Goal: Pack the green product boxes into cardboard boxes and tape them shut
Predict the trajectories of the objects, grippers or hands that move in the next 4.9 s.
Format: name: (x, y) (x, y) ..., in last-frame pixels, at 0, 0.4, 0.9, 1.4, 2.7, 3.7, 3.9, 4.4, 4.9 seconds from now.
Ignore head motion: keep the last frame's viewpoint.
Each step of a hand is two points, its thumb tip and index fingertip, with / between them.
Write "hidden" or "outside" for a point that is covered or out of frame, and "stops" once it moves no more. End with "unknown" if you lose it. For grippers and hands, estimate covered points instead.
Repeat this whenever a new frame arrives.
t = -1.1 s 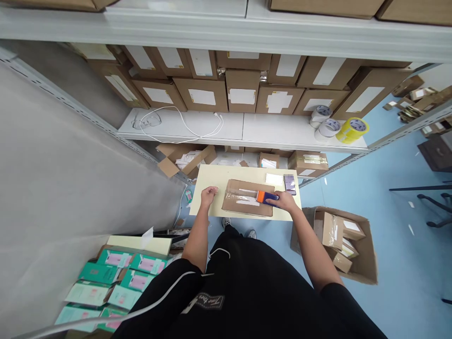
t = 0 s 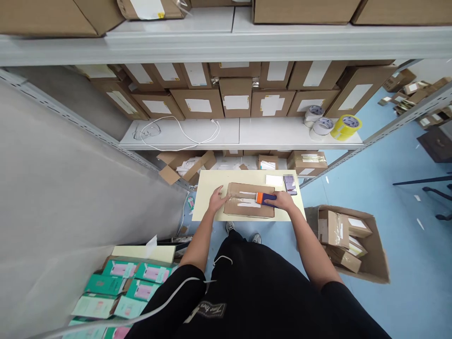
brown cardboard box: (249, 201) (249, 200) (250, 201) (250, 200) (228, 194) (235, 195) (232, 194) (210, 189) (215, 195)
blue and orange tape dispenser: (266, 199) (265, 198) (271, 199) (300, 204) (248, 194) (265, 198) (274, 205) (225, 186) (213, 190)
left hand: (231, 195)/(223, 185) (234, 210)/(235, 185) (232, 208)/(235, 187) (234, 208)/(235, 185) (206, 186)/(206, 190) (229, 183)/(230, 182) (226, 182)/(228, 182) (199, 172)/(199, 171) (201, 183)/(202, 180)
right hand: (265, 200)/(273, 199) (263, 200)/(272, 198) (271, 202)/(280, 200) (298, 205)/(306, 207) (244, 193)/(255, 198) (260, 198)/(270, 200) (271, 203)/(281, 208) (224, 186)/(232, 189) (211, 189)/(219, 188)

